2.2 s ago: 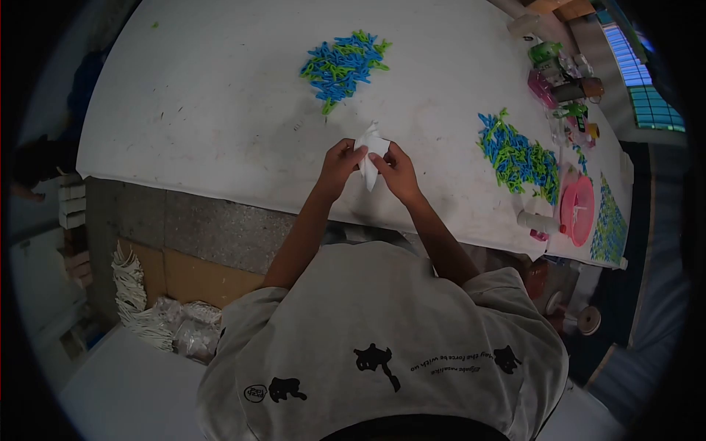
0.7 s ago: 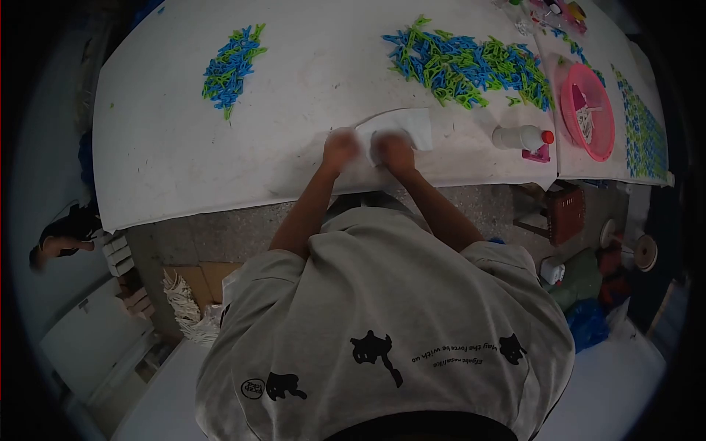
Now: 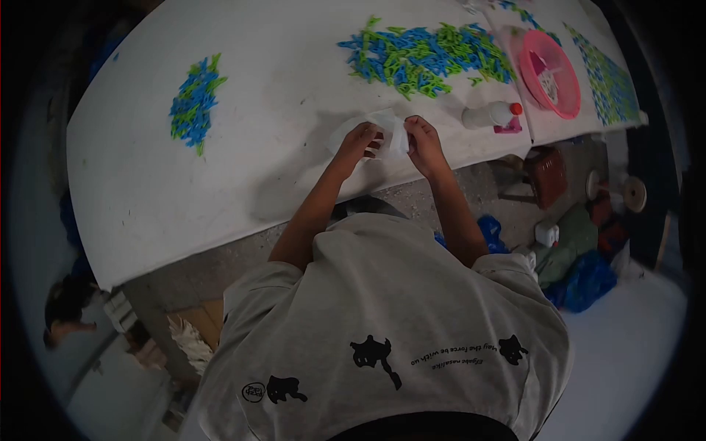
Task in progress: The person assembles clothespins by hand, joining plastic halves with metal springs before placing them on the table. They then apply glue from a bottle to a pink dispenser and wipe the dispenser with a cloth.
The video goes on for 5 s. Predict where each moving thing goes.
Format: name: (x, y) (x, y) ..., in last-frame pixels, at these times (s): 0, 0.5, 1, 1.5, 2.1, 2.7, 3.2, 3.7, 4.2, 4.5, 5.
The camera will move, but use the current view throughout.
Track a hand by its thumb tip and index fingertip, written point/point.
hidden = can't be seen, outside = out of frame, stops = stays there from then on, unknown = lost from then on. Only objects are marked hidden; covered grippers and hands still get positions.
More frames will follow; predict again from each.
crumpled white cloth: (392, 135) (451, 120) stops
white plastic glue bottle: (488, 115) (488, 115) (490, 115) (489, 122) (523, 114) (557, 131) (546, 139) (532, 129) (527, 130) (517, 122) (503, 118)
red bottle cap: (515, 109) (515, 109) (513, 109) (525, 112) (571, 101) (609, 112) (596, 127) (576, 110) (574, 110) (551, 78) (499, 90)
left hand: (374, 130)/(377, 131) (443, 122)/(436, 116) (503, 127)/(492, 96) (512, 116)/(506, 104) (546, 119)/(542, 102) (590, 137)/(584, 123) (579, 142)/(574, 136) (565, 131)/(557, 123) (559, 129)/(553, 125) (545, 125)/(540, 119) (524, 116)/(519, 103)
right hand: (407, 123)/(405, 125) (480, 143)/(477, 142) (527, 116)/(530, 109) (510, 109)/(522, 106) (555, 101)/(562, 97) (598, 123)/(605, 113) (588, 130)/(592, 120) (575, 122)/(571, 103) (576, 115)/(578, 113) (551, 90)/(550, 78) (501, 95)/(496, 85)

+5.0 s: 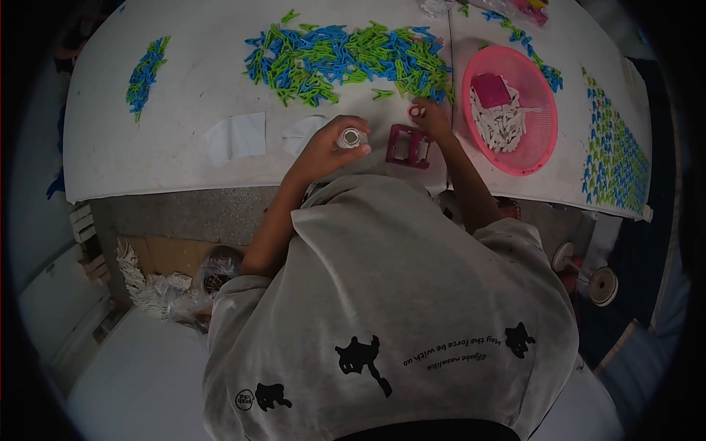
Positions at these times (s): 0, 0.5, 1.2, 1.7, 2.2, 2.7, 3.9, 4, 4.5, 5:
white plastic glue bottle: (345, 146) (356, 133) (357, 133) (358, 133) (359, 135) (364, 135) (362, 125) stops
pink roller glue dispenser: (408, 147) (408, 147) (414, 146) (414, 146) (427, 144) (446, 119) (424, 93) (423, 93) (419, 88) (417, 84)
left hand: (365, 149)/(366, 130) (370, 142)/(370, 120) (372, 138)/(368, 119) (372, 137)/(366, 118) (373, 140)/(367, 121) (381, 134)/(376, 124) (384, 126)/(368, 112) stops
right hand: (415, 117)/(414, 104) (431, 169)/(442, 132) (417, 170)/(433, 128) (416, 165)/(432, 128) (428, 166)/(444, 128) (446, 154)/(480, 101) (446, 138)/(479, 55) (447, 138)/(478, 54) (447, 134)/(475, 45) (447, 131)/(471, 38)

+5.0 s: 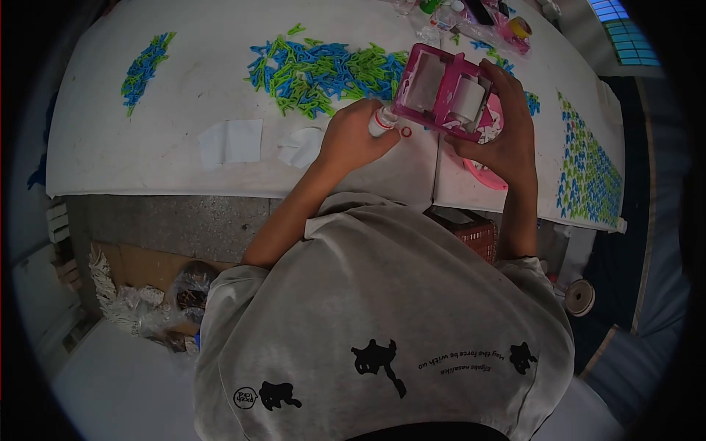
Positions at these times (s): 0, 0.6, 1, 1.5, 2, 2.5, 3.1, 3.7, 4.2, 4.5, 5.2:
white plastic glue bottle: (376, 126) (380, 122) (385, 119) (385, 118) (385, 117) (386, 118) (386, 116) (384, 116) (377, 103) (377, 100) (381, 98)
pink roller glue dispenser: (443, 92) (446, 88) (447, 87) (448, 86) (450, 86) (450, 86) (449, 85) (446, 79) (442, 65) (442, 62) (444, 59)
left hand: (394, 128)/(382, 115) (397, 124)/(386, 109) (403, 128)/(391, 107) (401, 125)/(389, 105) (402, 126)/(390, 105) (403, 126)/(391, 108) (403, 125)/(390, 109) (399, 121)/(387, 100) (394, 107)/(382, 92) (394, 104)/(382, 93) (398, 103)/(386, 86)

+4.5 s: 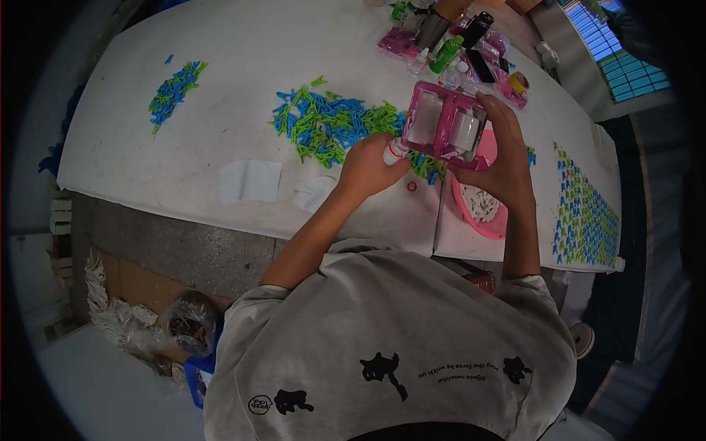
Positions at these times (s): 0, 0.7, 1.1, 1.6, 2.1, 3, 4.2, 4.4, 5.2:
white plastic glue bottle: (390, 155) (394, 153) (395, 152) (395, 151) (398, 151) (396, 154) (382, 153) (381, 153) (396, 179)
pink roller glue dispenser: (446, 125) (447, 122) (447, 121) (448, 119) (448, 119) (445, 124) (436, 119) (439, 118) (468, 137)
left hand: (405, 160)/(395, 149) (408, 159)/(399, 144) (409, 159)/(398, 142) (407, 155)/(399, 143) (409, 155)/(401, 143) (409, 158)/(401, 142) (400, 158)/(389, 142) (401, 157)/(391, 144) (413, 187)/(408, 174)
right hand: (455, 163)/(478, 94) (459, 162)/(480, 92) (459, 161)/(479, 91) (460, 160)/(479, 88) (460, 158)/(481, 87) (456, 165)/(478, 98) (451, 160)/(472, 95) (452, 160)/(473, 94) (472, 177)/(499, 118)

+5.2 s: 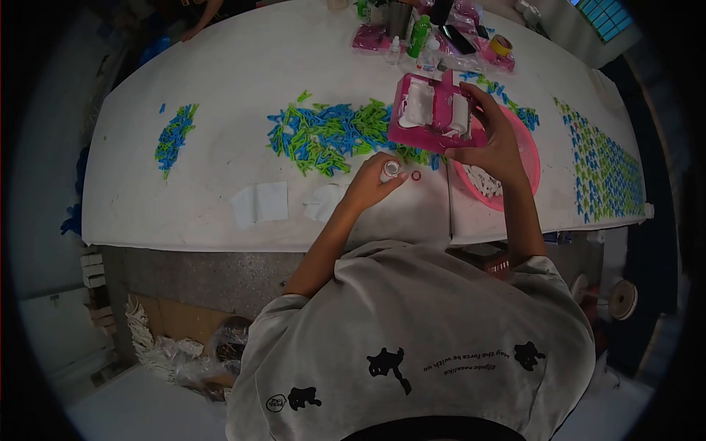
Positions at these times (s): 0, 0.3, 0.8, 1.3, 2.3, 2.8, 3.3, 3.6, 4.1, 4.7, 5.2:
red bottle cap: (416, 175) (416, 175) (416, 175) (416, 175) (416, 175) (416, 175) (416, 175) (416, 175) (422, 175) (446, 171) (442, 177)
pink roller glue dispenser: (434, 114) (450, 135) (463, 146) (454, 147) (430, 156) (416, 159) (404, 156) (361, 155) (310, 185) (298, 214) (316, 221)
left hand: (404, 176)/(397, 166) (406, 183)/(398, 169) (409, 193)/(399, 161) (441, 180)/(384, 143) (405, 162)/(372, 149) (405, 174)/(394, 157) (382, 171)/(379, 158) (338, 171)/(339, 159) (297, 202)/(296, 190) (292, 229)/(293, 220) (312, 232)/(313, 224)
right hand: (447, 153)/(462, 85) (457, 170)/(475, 109) (459, 182)/(486, 131) (443, 180)/(478, 139) (420, 190)/(458, 151) (407, 193)/(447, 155) (405, 191)/(441, 150) (424, 185)/(436, 172) (414, 176)/(421, 170) (438, 172)/(443, 165) (435, 177)/(440, 169)

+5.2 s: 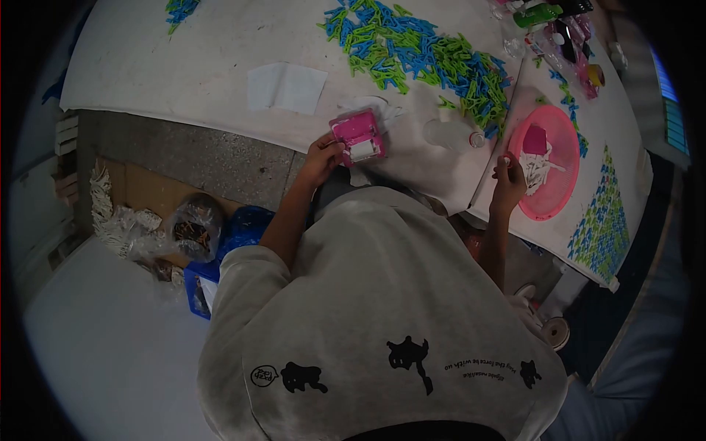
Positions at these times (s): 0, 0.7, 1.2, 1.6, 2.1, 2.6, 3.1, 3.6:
white plastic glue bottle: (451, 135) (451, 135) (451, 135) (451, 135) (451, 135) (458, 135) (465, 143) (474, 165)
red bottle cap: (505, 161) (509, 169) (510, 167) (511, 162) (502, 159) (496, 148) (499, 153) (517, 175)
pink roller glue dispenser: (357, 138) (382, 137) (384, 137) (386, 137) (399, 140) stops
left hand: (340, 145)/(344, 135) (365, 138)/(369, 131) (368, 136)/(370, 130) (369, 135)/(369, 129) (389, 150)/(383, 126) (459, 161)/(467, 123) (467, 166)/(477, 133) (475, 189)/(490, 159)
right hand: (501, 158)/(506, 152) (505, 166)/(510, 161) (504, 164)/(511, 157) (505, 159)/(511, 152) (495, 162)/(506, 149) (484, 159)/(498, 138) (488, 164)/(498, 141) (512, 187)/(516, 166)

